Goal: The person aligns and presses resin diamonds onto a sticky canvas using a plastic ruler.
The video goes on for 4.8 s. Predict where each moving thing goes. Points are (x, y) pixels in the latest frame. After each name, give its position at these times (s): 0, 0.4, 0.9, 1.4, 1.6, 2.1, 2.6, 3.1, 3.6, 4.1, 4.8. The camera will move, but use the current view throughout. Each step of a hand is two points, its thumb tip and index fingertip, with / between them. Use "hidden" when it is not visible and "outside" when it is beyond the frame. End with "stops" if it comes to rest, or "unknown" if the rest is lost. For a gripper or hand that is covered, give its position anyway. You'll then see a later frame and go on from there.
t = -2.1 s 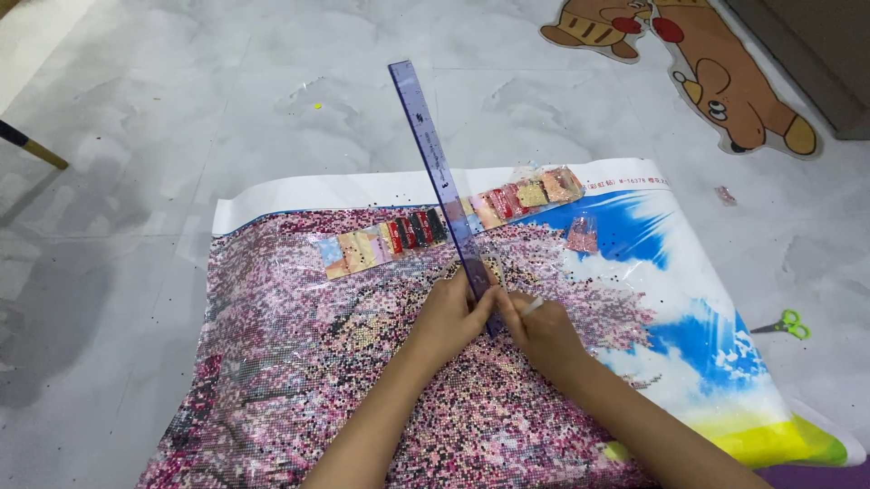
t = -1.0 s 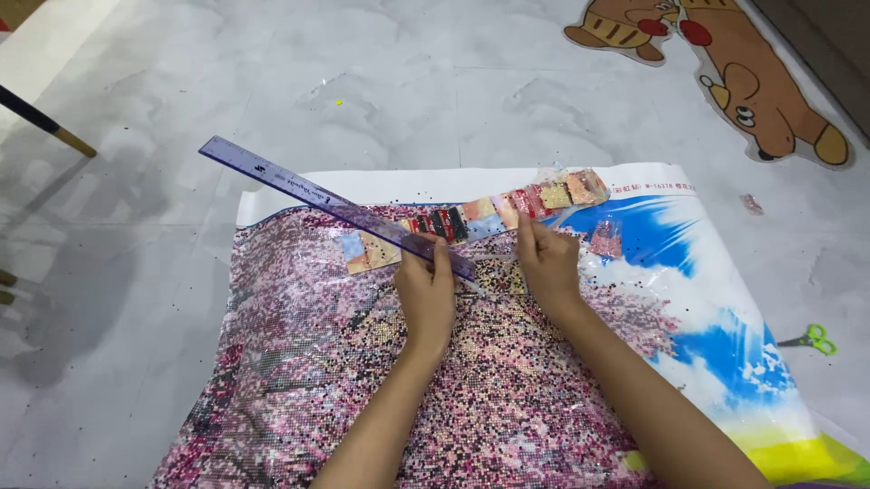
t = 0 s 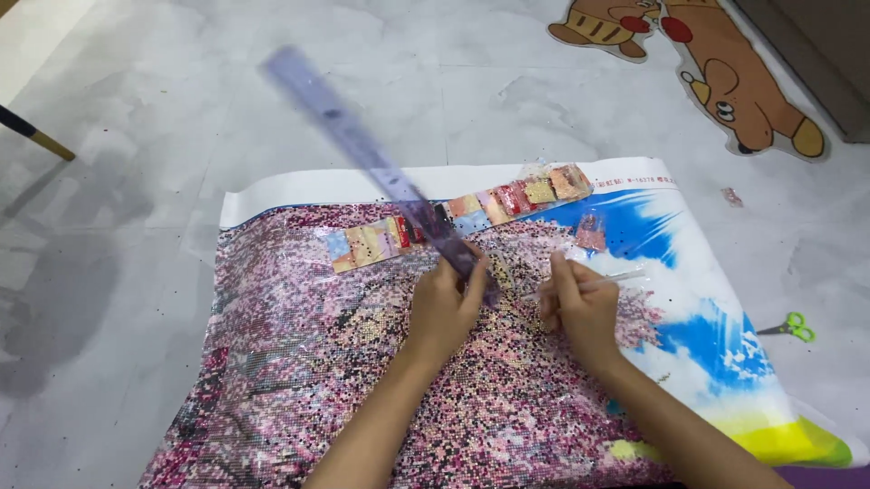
purple transparent ruler: (387, 178) (450, 183) (458, 183) (462, 186) (463, 187) (449, 183) (342, 188) (345, 190) (329, 197) (339, 190) (346, 190)
white diamond applicator pen: (595, 283) (559, 300) (556, 301) (552, 303) (553, 304) (565, 294) (571, 382) (644, 319) (566, 235) (538, 232) (535, 231)
left hand: (493, 270)/(487, 264) (504, 288)/(500, 283) (500, 291)/(500, 285) (501, 295)/(499, 291) (500, 292)/(498, 288) (498, 288)/(497, 284) (452, 251)/(453, 248) (448, 249)/(450, 248) (436, 242)/(442, 241) (446, 246)/(448, 245) (447, 246)/(451, 246)
right hand: (557, 255)/(542, 295) (531, 280)/(523, 322) (524, 284)/(516, 321) (524, 287)/(515, 319) (525, 284)/(517, 321) (538, 279)/(526, 311) (535, 358)/(536, 302) (567, 308)/(573, 279) (541, 218)/(523, 206) (500, 219)/(501, 262) (504, 220)/(499, 258)

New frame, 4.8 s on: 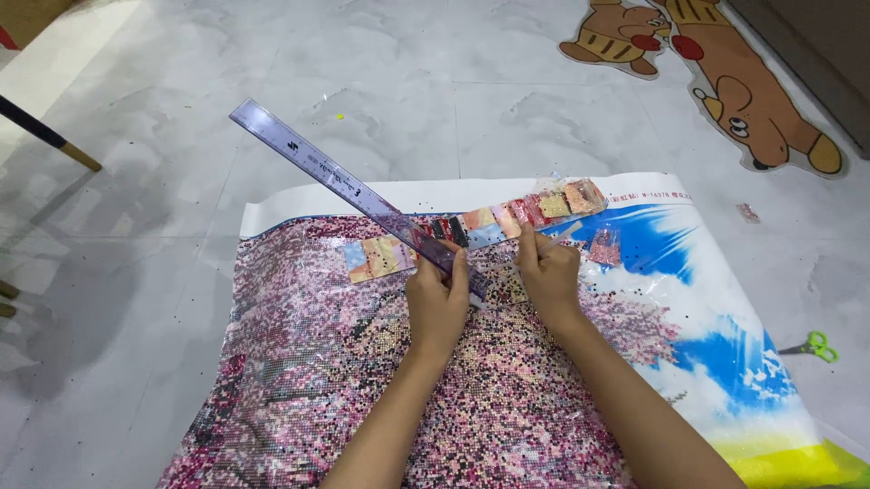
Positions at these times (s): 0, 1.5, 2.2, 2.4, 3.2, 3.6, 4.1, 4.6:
purple transparent ruler: (364, 201) (483, 211) (487, 212) (485, 212) (332, 216) (335, 222) (348, 216) (329, 215)
white diamond applicator pen: (549, 243) (569, 306) (556, 314) (562, 306) (601, 269) (549, 241) (543, 241) (574, 237)
left hand: (463, 257)/(466, 257) (521, 317)/(522, 307) (520, 321)/(520, 311) (520, 321)/(521, 311) (451, 251)/(452, 253) (441, 250)/(440, 250) stops
right hand: (519, 232)/(513, 270) (541, 291)/(540, 333) (528, 301)/(529, 330) (535, 297)/(534, 331) (583, 247)/(564, 275) (521, 225)/(523, 266) (513, 229)/(515, 269) (552, 222)/(536, 260)

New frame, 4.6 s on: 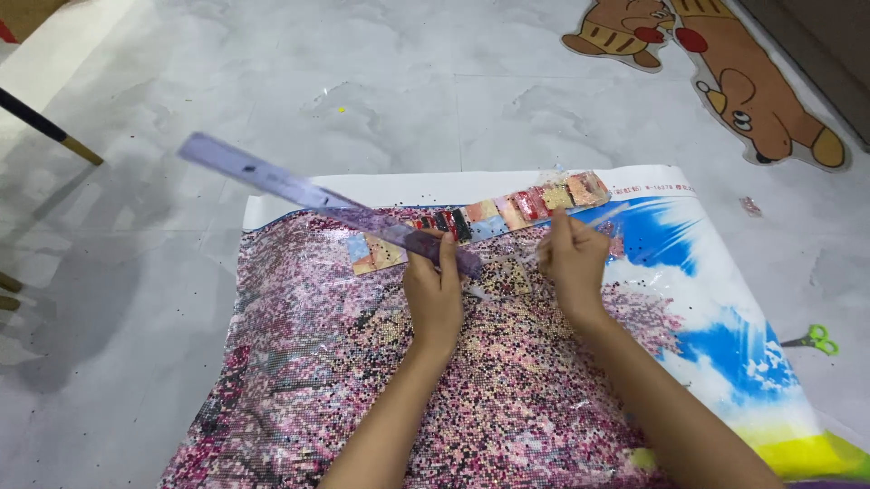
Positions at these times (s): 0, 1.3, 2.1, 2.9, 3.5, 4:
purple transparent ruler: (333, 206) (486, 201) (488, 203) (431, 190) (372, 200) (384, 199)
white diamond applicator pen: (578, 228) (578, 301) (585, 293) (605, 274) (557, 232) (556, 234)
left hand: (449, 241)/(449, 243) (529, 309)/(526, 295) (528, 312)/(522, 298) (497, 269)/(501, 266) (459, 248)/(460, 242) (467, 255)/(469, 249)
right hand: (556, 214)/(540, 251) (546, 287)/(545, 322) (554, 281)/(547, 320) (595, 248)/(570, 290) (531, 223)/(526, 259) (527, 226)/(526, 264)

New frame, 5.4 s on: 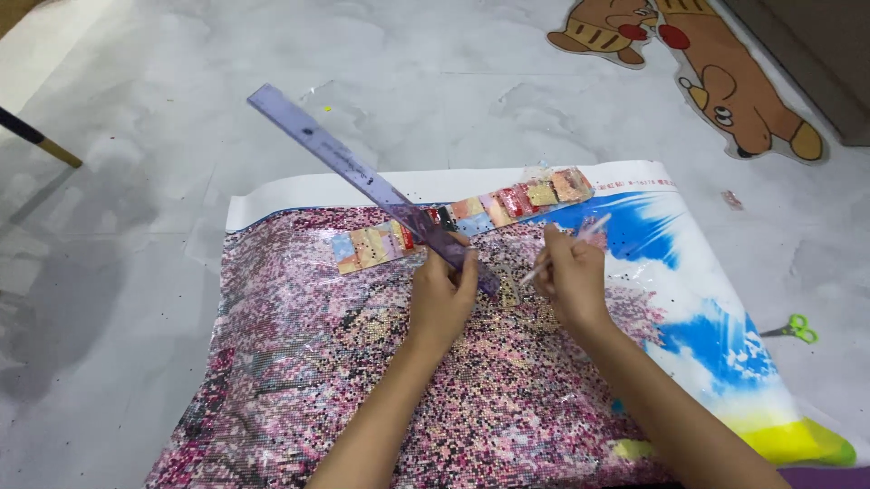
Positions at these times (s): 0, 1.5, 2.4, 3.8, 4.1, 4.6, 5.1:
purple transparent ruler: (375, 189) (492, 197) (335, 213) (409, 186) (471, 193) (490, 194) (488, 198)
white diamond applicator pen: (565, 250) (550, 302) (586, 268) (576, 265) (583, 288) (558, 298) (562, 293)
left hand: (477, 258)/(475, 252) (518, 310)/(520, 298) (435, 245)/(437, 242) (487, 269)/(488, 263) (517, 305)/(517, 295) (520, 311)/(516, 302) (521, 314)/(515, 304)
right hand: (553, 230)/(540, 263) (527, 287)/(530, 320) (557, 248)/(543, 281) (556, 245)/(550, 274) (551, 279)/(547, 319) (530, 290)/(543, 327) (530, 286)/(532, 321)

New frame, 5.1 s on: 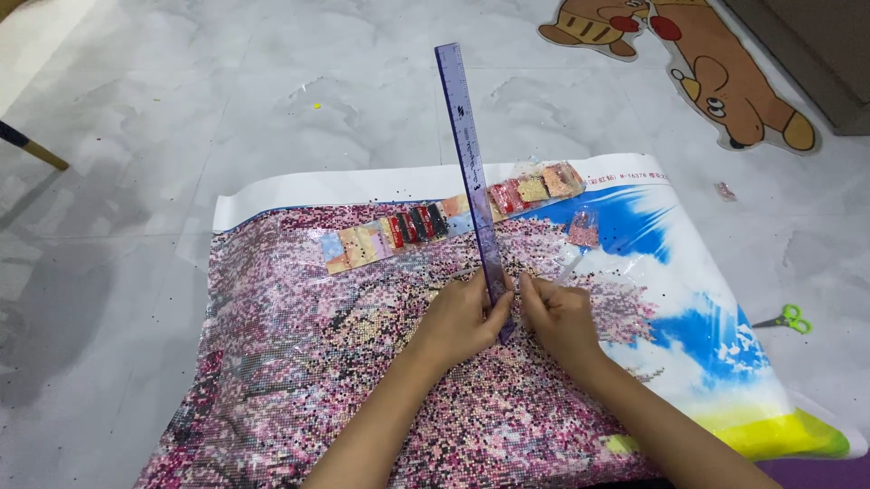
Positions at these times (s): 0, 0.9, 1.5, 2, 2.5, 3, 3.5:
purple transparent ruler: (476, 193) (481, 190) (327, 193) (344, 184) (348, 182) (425, 182) (479, 191)
white diamond applicator pen: (552, 287) (549, 287) (552, 241) (528, 241) (526, 240) (574, 276) (559, 298)
left hand: (510, 309)/(504, 299) (513, 302)/(508, 294) (434, 243)/(439, 240) (446, 248)/(449, 244) (448, 246)/(450, 244) (497, 279)/(500, 275) (510, 297)/(509, 293)
right hand: (520, 280)/(522, 316) (514, 282)/(520, 318) (529, 221)/(515, 257) (501, 227)/(494, 264) (498, 227)/(492, 264) (562, 250)/(545, 293) (534, 286)/(525, 322)

